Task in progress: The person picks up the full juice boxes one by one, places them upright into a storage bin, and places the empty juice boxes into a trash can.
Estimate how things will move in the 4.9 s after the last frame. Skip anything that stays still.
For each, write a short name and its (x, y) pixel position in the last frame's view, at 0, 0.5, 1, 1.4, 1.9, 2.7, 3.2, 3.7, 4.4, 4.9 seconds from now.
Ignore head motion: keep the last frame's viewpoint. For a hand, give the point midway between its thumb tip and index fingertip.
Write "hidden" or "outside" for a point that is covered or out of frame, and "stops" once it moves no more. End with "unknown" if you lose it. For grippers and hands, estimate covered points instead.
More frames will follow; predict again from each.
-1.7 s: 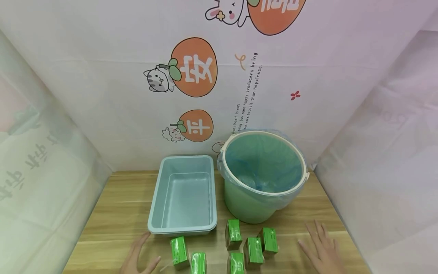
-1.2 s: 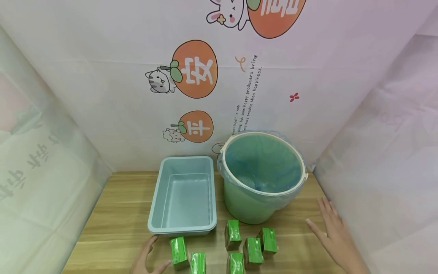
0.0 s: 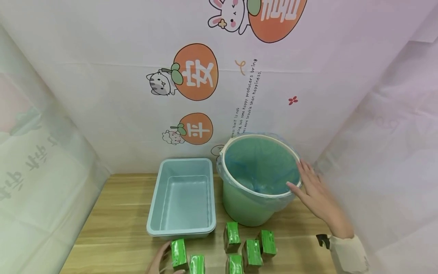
green juice box with straw: (179, 255) (179, 255) (179, 255) (179, 255) (179, 255) (179, 255) (176, 255) (181, 255) (176, 248) (177, 234)
left hand: (183, 254) (183, 254) (181, 254) (179, 255) (174, 253) (180, 254) (178, 255) (183, 254) (178, 245) (178, 226)

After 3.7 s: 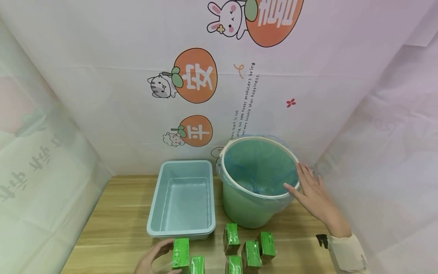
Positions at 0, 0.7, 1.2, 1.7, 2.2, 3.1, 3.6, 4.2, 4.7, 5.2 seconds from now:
green juice box with straw: (181, 255) (176, 248) (177, 234) (190, 204) (208, 179) (246, 155) (246, 179) hidden hidden hidden
left hand: (182, 254) (177, 245) (177, 226) (190, 195) (208, 171) (247, 146) (250, 145) (241, 145) (235, 150) (218, 171)

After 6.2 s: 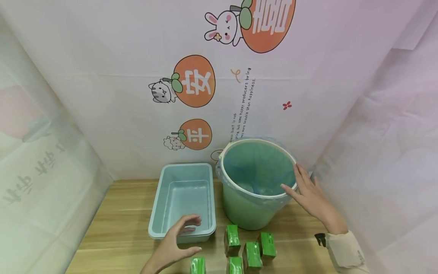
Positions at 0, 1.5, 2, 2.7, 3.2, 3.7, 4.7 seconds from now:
green juice box: (198, 266) (198, 266) (198, 266) (197, 265) (197, 265) (197, 264) (203, 250)
left hand: (205, 231) (202, 254) (205, 257) (205, 263) (204, 264) (207, 261) (216, 245)

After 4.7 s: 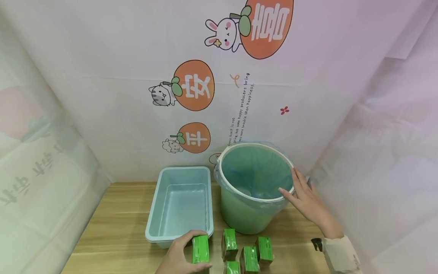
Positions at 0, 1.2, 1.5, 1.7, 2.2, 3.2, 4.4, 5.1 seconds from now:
green juice box: (201, 253) (210, 190) (218, 178) (225, 171) (242, 160) (256, 195) stops
left hand: (214, 247) (222, 179) (229, 166) (238, 159) (254, 146) (257, 139) (244, 145) (232, 155)

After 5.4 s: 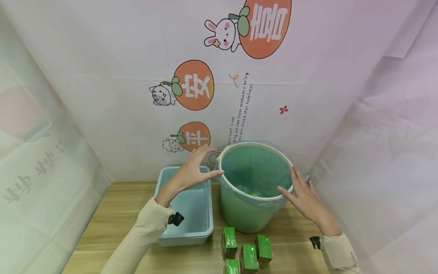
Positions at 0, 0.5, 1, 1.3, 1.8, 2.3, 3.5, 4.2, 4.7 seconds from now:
left hand: (224, 160) (207, 175) (195, 194) (192, 204) (184, 216) (175, 222) (170, 220) stops

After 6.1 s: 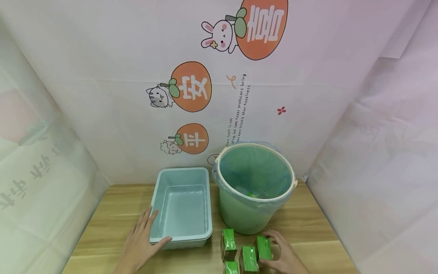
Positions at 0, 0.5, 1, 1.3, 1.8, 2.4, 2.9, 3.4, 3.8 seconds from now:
green juice box: (264, 250) (263, 249) (264, 249) (267, 250) (271, 245) (257, 231) (234, 223) (212, 220) (198, 215)
right hand: (264, 247) (263, 249) (264, 249) (268, 249) (273, 242) (259, 227) (236, 219) (211, 216) (197, 212)

